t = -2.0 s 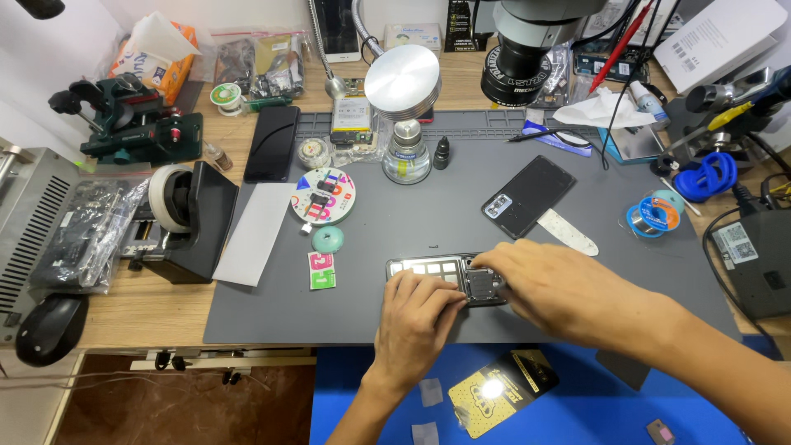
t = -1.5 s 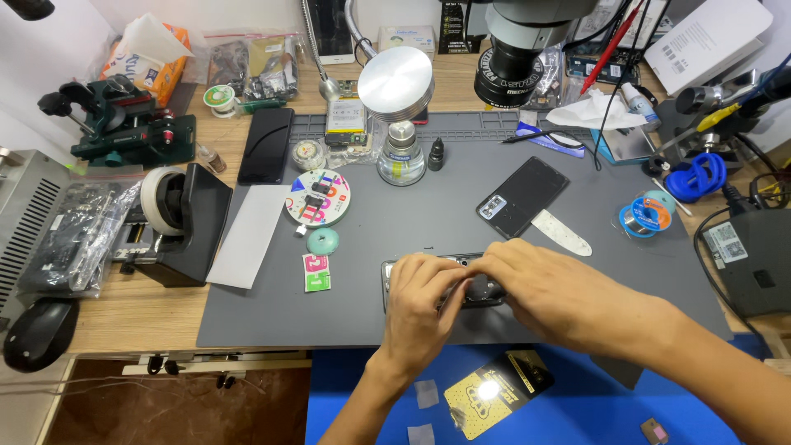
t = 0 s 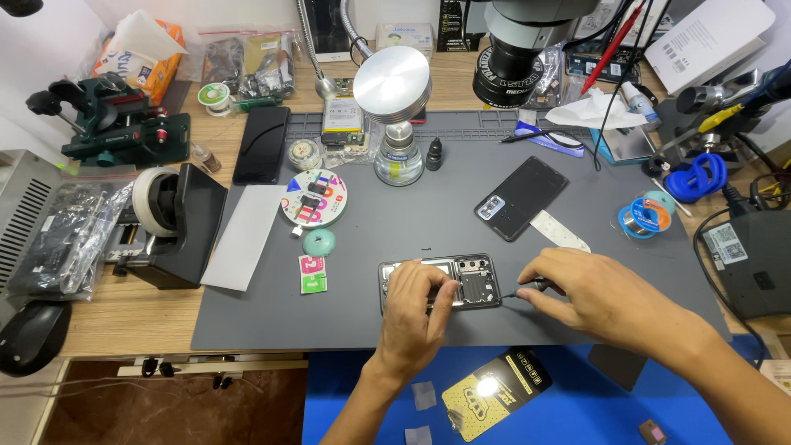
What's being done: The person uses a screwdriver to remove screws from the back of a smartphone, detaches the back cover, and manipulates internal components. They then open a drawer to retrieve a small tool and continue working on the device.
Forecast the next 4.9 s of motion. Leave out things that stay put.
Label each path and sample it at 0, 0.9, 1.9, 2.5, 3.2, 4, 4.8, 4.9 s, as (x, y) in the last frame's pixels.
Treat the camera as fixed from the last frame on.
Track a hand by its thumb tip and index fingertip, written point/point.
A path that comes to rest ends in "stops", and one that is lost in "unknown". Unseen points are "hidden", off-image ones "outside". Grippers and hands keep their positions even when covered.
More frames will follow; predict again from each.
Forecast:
precision screwdriver: (534, 287) (507, 291) (505, 275) (525, 270) (518, 270) (515, 270) (496, 274) (504, 284)
left hand: (450, 283)/(448, 292) (458, 286)/(453, 288) (461, 293)/(455, 296) (446, 282)/(452, 273) stops
right hand: (525, 298)/(526, 289) (533, 294)/(479, 278) (502, 284)/(495, 271) (517, 280)/(519, 272) (510, 283)/(515, 271) (505, 280)/(528, 277) (517, 277)/(506, 280) (508, 303)/(511, 265)

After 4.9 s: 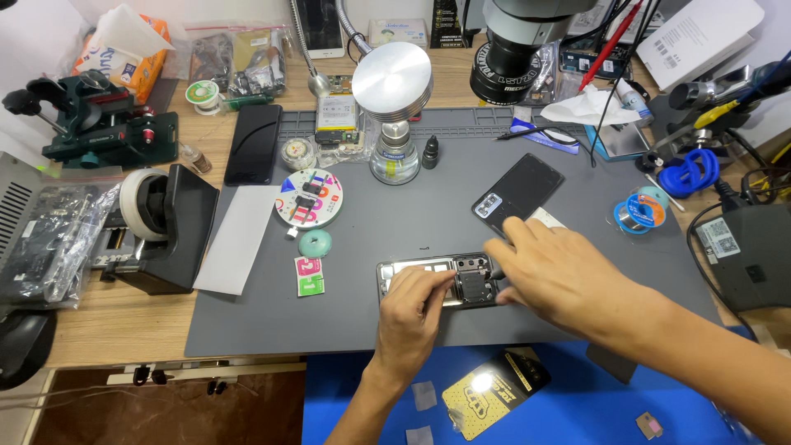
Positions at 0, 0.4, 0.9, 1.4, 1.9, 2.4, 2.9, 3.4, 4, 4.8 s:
precision screwdriver: (502, 282) (497, 270) (508, 266) (522, 263) (519, 265) (521, 263) (496, 268) (517, 259) (554, 233) (562, 238)
left hand: (449, 281)/(453, 275) (453, 286)/(454, 276) (455, 286)/(456, 278) (453, 284)/(456, 277) (453, 285)/(454, 276) (453, 284)/(454, 278) (454, 285)/(454, 278) (455, 287)/(456, 277) (472, 276)/(474, 288) (471, 278)/(458, 291)
right hand: (506, 301)/(509, 263) (517, 279)/(486, 270) (507, 279)/(502, 270) (516, 269)/(514, 264) (510, 275)/(515, 269) (510, 273)/(515, 270) (498, 278)/(501, 267) (504, 269)/(499, 262) (564, 242)/(553, 227) (568, 247)/(555, 232)

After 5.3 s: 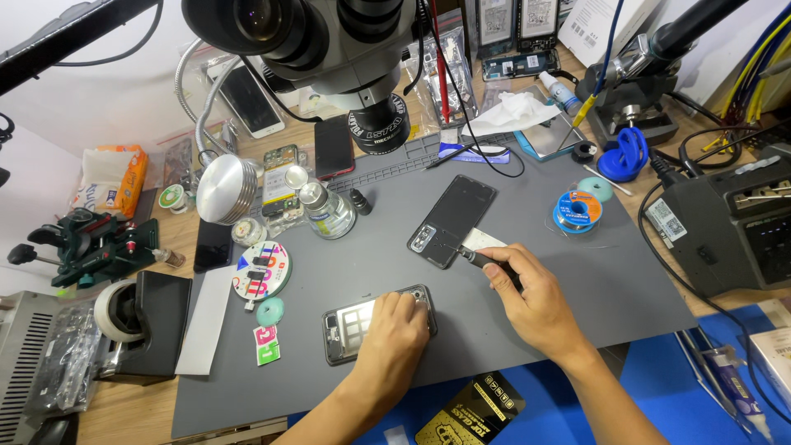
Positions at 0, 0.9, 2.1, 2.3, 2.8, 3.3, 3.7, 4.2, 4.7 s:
precision screwdriver: (484, 262) (484, 262) (502, 249) (503, 249) (500, 250) (473, 269) (428, 287) (397, 292) (388, 289)
left hand: (409, 322)/(415, 331) (419, 313)/(410, 326) (433, 244)/(432, 242) (433, 243)/(440, 241) (434, 226)/(441, 224) (371, 312)/(374, 300) (373, 312)/(374, 304) (381, 315)/(379, 302) (382, 316)/(381, 304)
right hand: (490, 268)/(477, 255) (489, 269)/(477, 256) (506, 253)/(501, 238) (504, 252)/(499, 238) (502, 254)/(497, 240) (479, 268)/(476, 262) (410, 291)/(418, 284) (402, 297)/(401, 287) (388, 295)/(397, 282)

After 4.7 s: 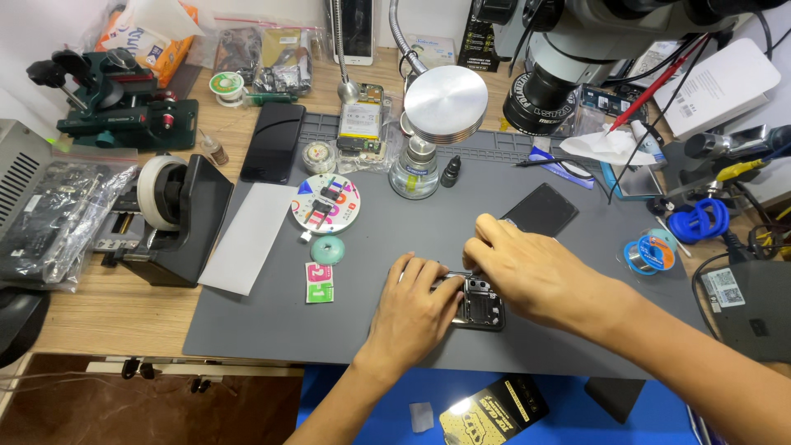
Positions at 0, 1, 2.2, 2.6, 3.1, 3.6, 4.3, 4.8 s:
precision screwdriver: (475, 267) (487, 258) (540, 275) (538, 274) (499, 266) (498, 266) (500, 264) (508, 266)
left hand: (460, 292)/(459, 279) (459, 290)/(460, 278) (466, 285)/(459, 288) (462, 285)/(455, 290) stops
right hand: (475, 273)/(486, 264) (481, 266)/(496, 261) (531, 274)/(526, 278) (529, 275)/(525, 278) (513, 270)/(510, 259) (532, 261)/(505, 263) (533, 263)/(506, 264) (506, 286)/(526, 257)

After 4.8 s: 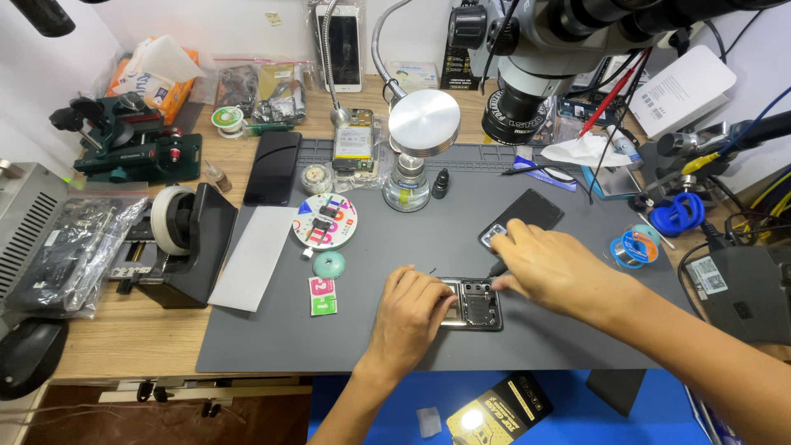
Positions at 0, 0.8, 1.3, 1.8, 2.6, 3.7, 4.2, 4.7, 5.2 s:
precision screwdriver: (497, 269) (516, 273) (522, 270) (519, 272) (536, 256) (567, 266) (577, 255) (591, 257) (586, 250)
left hand: (452, 293)/(446, 300) (445, 296)/(441, 298) (447, 295)/(440, 298) (446, 296)/(441, 299) (446, 294)/(441, 301) (471, 291)/(471, 284) (492, 256)/(490, 249) (514, 240)/(519, 233) (495, 240)/(506, 233)
right hand: (497, 289)/(513, 260) (509, 282)/(506, 278) (514, 279)/(514, 272) (512, 280)/(513, 270) (529, 261)/(527, 252) (559, 260)/(558, 259) (579, 250)/(578, 250) (590, 248)/(588, 248) (584, 253)/(587, 246)

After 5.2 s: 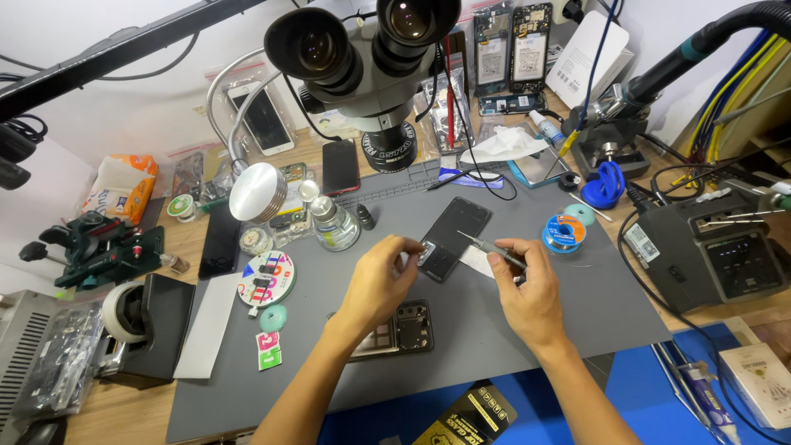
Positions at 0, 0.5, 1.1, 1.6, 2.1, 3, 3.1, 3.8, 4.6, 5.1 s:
precision screwdriver: (497, 251) (460, 295) (426, 299) (427, 297) (428, 292) (434, 288) (424, 281) (461, 299) (432, 302) (431, 303)
left hand: (412, 262)/(422, 251) (376, 316)/(380, 309) (379, 316)/(381, 312) (379, 318)/(381, 314) (377, 316)/(378, 311) (375, 316)/(377, 311) (375, 316)/(376, 310) (379, 312)/(376, 309) (373, 313)/(373, 308) (368, 316)/(368, 309)
right hand: (493, 255)/(499, 246) (456, 294)/(457, 295) (424, 306)/(430, 288) (429, 307)/(433, 286) (430, 299)/(443, 275) (430, 290)/(445, 283) (426, 286)/(429, 272) (455, 306)/(454, 303) (429, 303)/(455, 291) (429, 299)/(453, 289)

